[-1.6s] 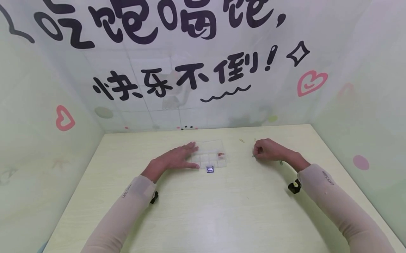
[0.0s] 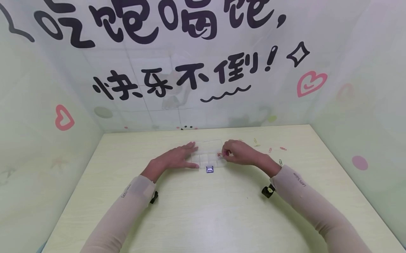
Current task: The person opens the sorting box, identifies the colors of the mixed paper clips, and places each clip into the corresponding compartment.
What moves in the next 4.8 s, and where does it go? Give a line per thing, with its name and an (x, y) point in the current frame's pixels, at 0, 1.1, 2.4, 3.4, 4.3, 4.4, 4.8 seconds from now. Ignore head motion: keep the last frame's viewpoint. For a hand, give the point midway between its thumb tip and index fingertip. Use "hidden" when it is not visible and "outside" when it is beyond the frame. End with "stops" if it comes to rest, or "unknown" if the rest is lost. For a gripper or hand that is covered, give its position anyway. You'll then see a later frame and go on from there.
right hand: (218, 157) (227, 155) (256, 153) (274, 159) stops

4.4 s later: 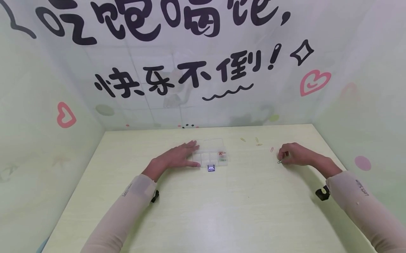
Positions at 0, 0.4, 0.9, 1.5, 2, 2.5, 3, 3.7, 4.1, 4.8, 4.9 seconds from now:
green paper clip: (280, 161) (279, 162) (276, 159) (265, 154) (252, 152) (236, 153) (224, 156) (224, 156) (223, 159) hidden hidden
right hand: (275, 161) (276, 161) (272, 158) (261, 155) (248, 152) (234, 152) (222, 156) (221, 155) (229, 150) (240, 142) (240, 141)

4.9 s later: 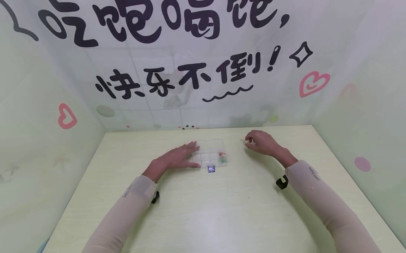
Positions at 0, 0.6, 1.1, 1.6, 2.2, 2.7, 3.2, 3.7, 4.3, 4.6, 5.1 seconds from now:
yellow paper clip: (243, 141) (243, 141) (243, 140) (243, 142) (243, 145) (240, 147) (233, 147) (224, 148) (216, 152) stops
right hand: (240, 142) (240, 141) (239, 142) (238, 142) (240, 144) (238, 145) (230, 147) (221, 149) (213, 153) (212, 152) (219, 149)

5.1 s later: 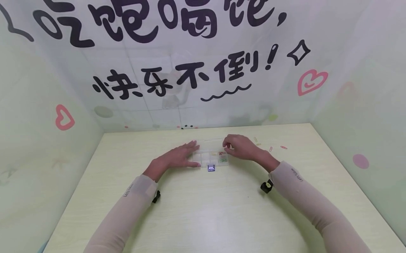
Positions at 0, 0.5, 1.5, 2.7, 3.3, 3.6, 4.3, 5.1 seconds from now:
yellow paper clip: (258, 144) hidden hidden (258, 144) (257, 144) (256, 145) (247, 144) (229, 146)
right hand: (218, 148) (228, 146) (248, 142) (253, 144) (253, 145) (253, 145) (244, 144) (225, 147)

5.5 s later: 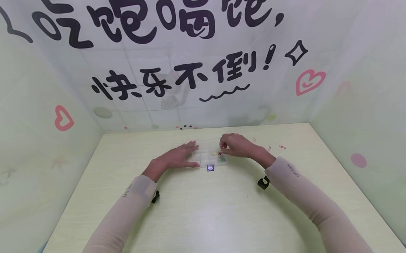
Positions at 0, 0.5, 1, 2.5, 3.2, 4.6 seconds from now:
yellow paper clip: (221, 149) (214, 152) (213, 153) hidden hidden hidden
right hand: (216, 150) (210, 151) (210, 150) (246, 138) (250, 138) (249, 140)

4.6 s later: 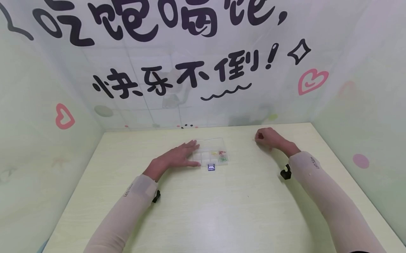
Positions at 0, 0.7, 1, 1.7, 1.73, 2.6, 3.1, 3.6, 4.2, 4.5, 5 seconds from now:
yellow paper clip: (256, 140) (253, 141) (249, 141) (233, 144) (232, 144) (217, 149) (214, 151) (214, 151) (214, 152) (213, 153) hidden
right hand: (250, 140) (249, 140) (245, 140) (229, 144) (229, 144) (213, 150) stops

